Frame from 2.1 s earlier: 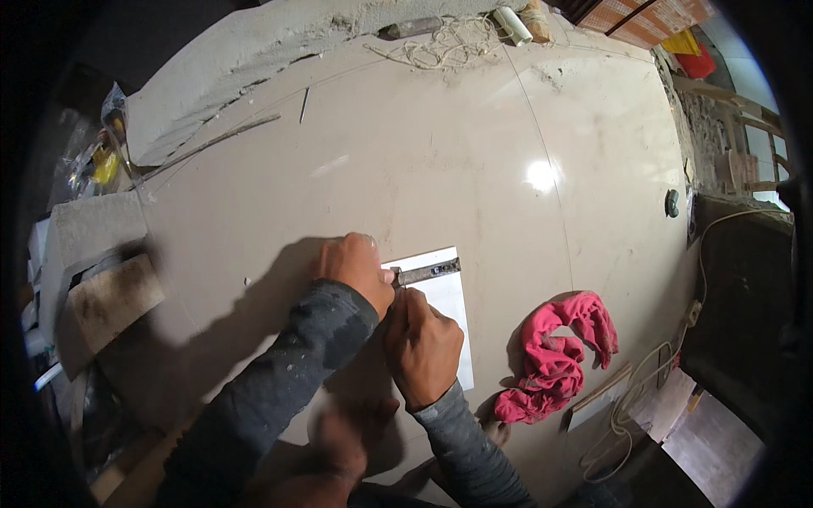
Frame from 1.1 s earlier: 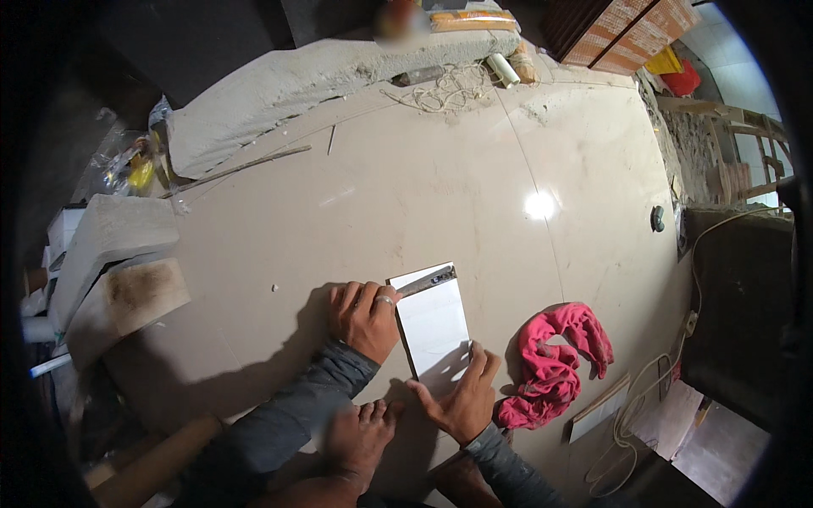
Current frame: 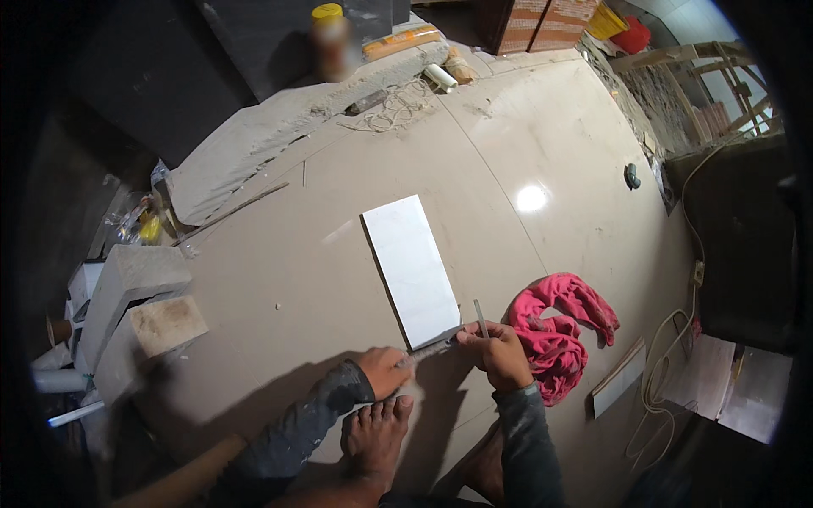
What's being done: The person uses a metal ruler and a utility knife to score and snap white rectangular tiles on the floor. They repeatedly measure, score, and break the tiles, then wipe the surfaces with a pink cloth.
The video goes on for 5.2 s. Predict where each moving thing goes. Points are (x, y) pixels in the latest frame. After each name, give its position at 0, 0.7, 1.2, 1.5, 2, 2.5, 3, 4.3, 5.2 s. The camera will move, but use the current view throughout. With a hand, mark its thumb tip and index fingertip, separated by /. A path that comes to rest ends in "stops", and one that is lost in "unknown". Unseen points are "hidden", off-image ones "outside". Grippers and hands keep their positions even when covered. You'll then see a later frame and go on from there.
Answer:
tape measure: (417, 354) (415, 339) stops
thin marking pen: (481, 319) (488, 316) (485, 316) (481, 319) (483, 320) (480, 320) (480, 319) (428, 345) (412, 348)
left hand: (412, 371)/(400, 369) (407, 346)/(390, 353) (403, 340)/(394, 340) (406, 338)/(396, 343) (401, 337)/(391, 349) (403, 341)/(394, 353) (401, 341)/(393, 354) (398, 345)/(396, 355) (400, 348)/(395, 354)
right hand: (460, 333)/(460, 334) (465, 317)/(468, 318) (461, 319)/(466, 320) (457, 322)/(462, 321) (464, 319)/(465, 322) (458, 322)/(461, 326) (458, 320)/(461, 325) (423, 357)/(427, 357) (413, 361)/(418, 362)

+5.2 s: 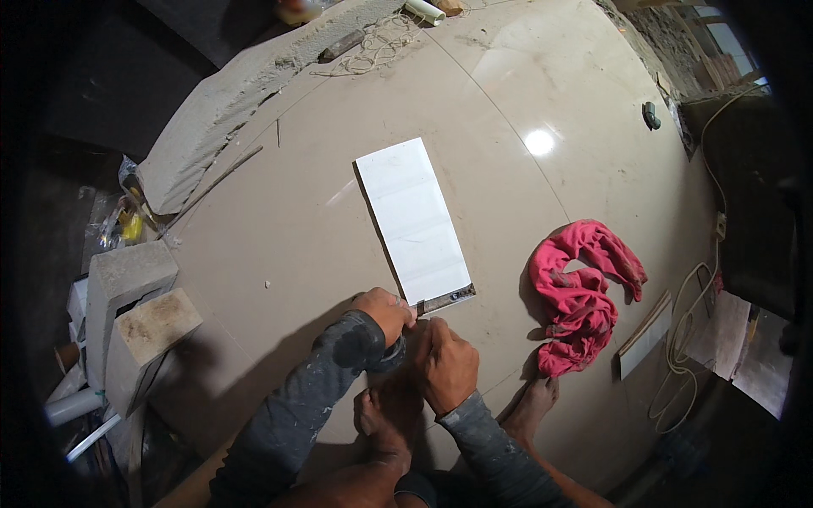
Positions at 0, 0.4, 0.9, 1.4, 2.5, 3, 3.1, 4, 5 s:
tape measure: (426, 306) (425, 306) (425, 305) (425, 306) (424, 304) (422, 304) (422, 303) (256, 296) hidden
thin marking pen: (423, 319) (421, 319) (422, 318) (422, 318) (423, 315) (421, 313) (431, 315) (465, 277) hidden
left hand: (410, 318)/(406, 326) (411, 317)/(406, 325) (410, 316)/(405, 325) (411, 313)/(406, 323) (408, 313)/(402, 324) (409, 309)/(402, 322) (411, 311)/(404, 321) (311, 282)/(292, 267) (597, 434)/(600, 424)
right hand: (425, 334)/(431, 335) (426, 331)/(432, 331) (427, 330)/(430, 333) (426, 328)/(431, 330) (427, 326)/(431, 330) (426, 326)/(428, 328) (440, 320)/(442, 317) (462, 292)/(471, 288) (539, 491)/(528, 500)

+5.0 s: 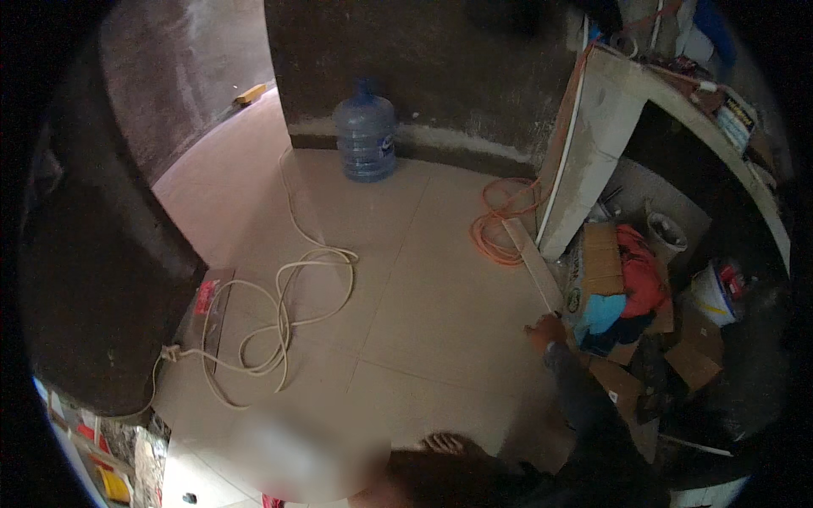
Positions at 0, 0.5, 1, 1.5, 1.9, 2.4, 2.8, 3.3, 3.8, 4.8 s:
long beige tile strip: (535, 269) (535, 266) (537, 265) (536, 262) (535, 273) (209, 427) outside hidden outside outside
left hand: (393, 456)/(385, 452) (455, 428)/(447, 426) (452, 429)/(444, 428) (453, 430)/(445, 429) (397, 491)/(390, 489) outside unknown
right hand: (525, 327)/(543, 322) (541, 296)/(565, 278) (534, 293)/(556, 281) (531, 287)/(552, 279) (535, 286)/(538, 298) (244, 430)/(273, 470) outside outside outside outside

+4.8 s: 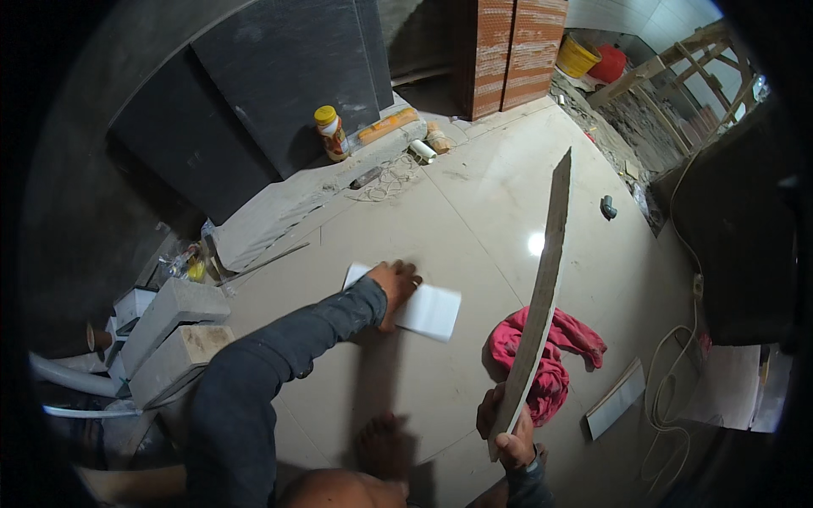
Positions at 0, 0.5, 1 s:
white rectangular tile: (406, 304) (422, 329) (430, 328)
long beige tile strip: (540, 309) (486, 319) (404, 341)
left hand: (392, 327)/(412, 282) (413, 334)/(387, 318) (384, 282)/(391, 284)
right hand: (497, 437)/(494, 399) (473, 416)/(472, 395) (403, 444)/(438, 419)

